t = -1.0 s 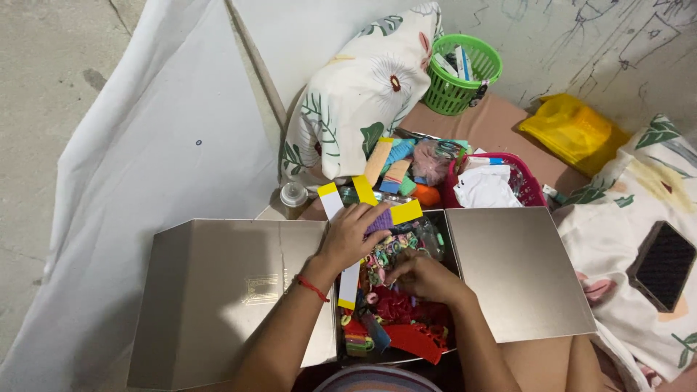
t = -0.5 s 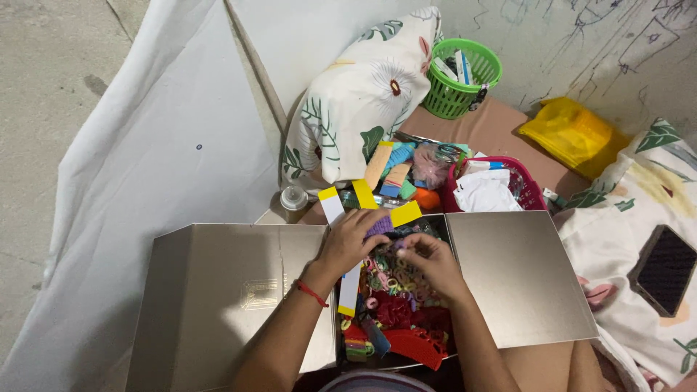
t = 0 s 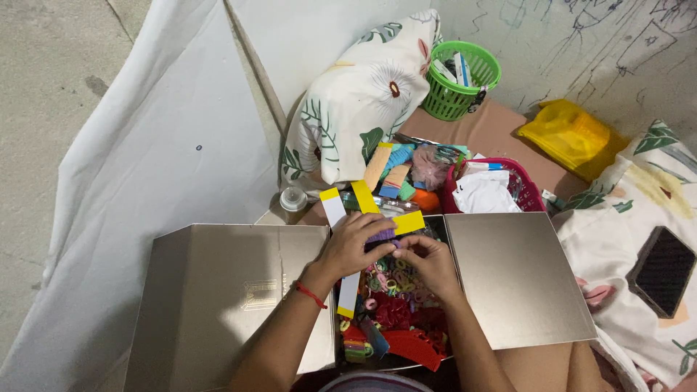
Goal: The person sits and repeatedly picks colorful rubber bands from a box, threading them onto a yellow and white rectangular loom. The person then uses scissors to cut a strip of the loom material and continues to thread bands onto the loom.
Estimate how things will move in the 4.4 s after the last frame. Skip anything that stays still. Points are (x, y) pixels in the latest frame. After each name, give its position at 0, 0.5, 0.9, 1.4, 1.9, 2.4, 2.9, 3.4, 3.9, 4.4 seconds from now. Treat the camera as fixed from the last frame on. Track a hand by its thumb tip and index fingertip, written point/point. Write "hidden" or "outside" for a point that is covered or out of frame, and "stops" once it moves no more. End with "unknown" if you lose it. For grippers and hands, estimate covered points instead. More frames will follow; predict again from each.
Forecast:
small purple rubber band: (395, 245) (391, 240) (390, 239) (418, 237) (422, 229) (407, 233) hidden hidden hidden hidden
left hand: (392, 248)/(391, 226) (385, 239)/(385, 229) (385, 236)/(384, 228) (388, 238)/(382, 217) (389, 249)/(390, 221) (393, 252)/(394, 222) (393, 256)/(398, 225) (389, 245)/(387, 216) (387, 237)/(384, 206) (385, 231)/(379, 202)
right hand: (397, 253)/(397, 247) (397, 249)/(395, 247) (396, 249)/(398, 249) (420, 239)/(417, 225) (416, 239)/(423, 217) (413, 239)/(410, 234) (404, 241)/(402, 237) (398, 239)/(397, 240) (402, 252)/(400, 248) (413, 303)/(407, 297)

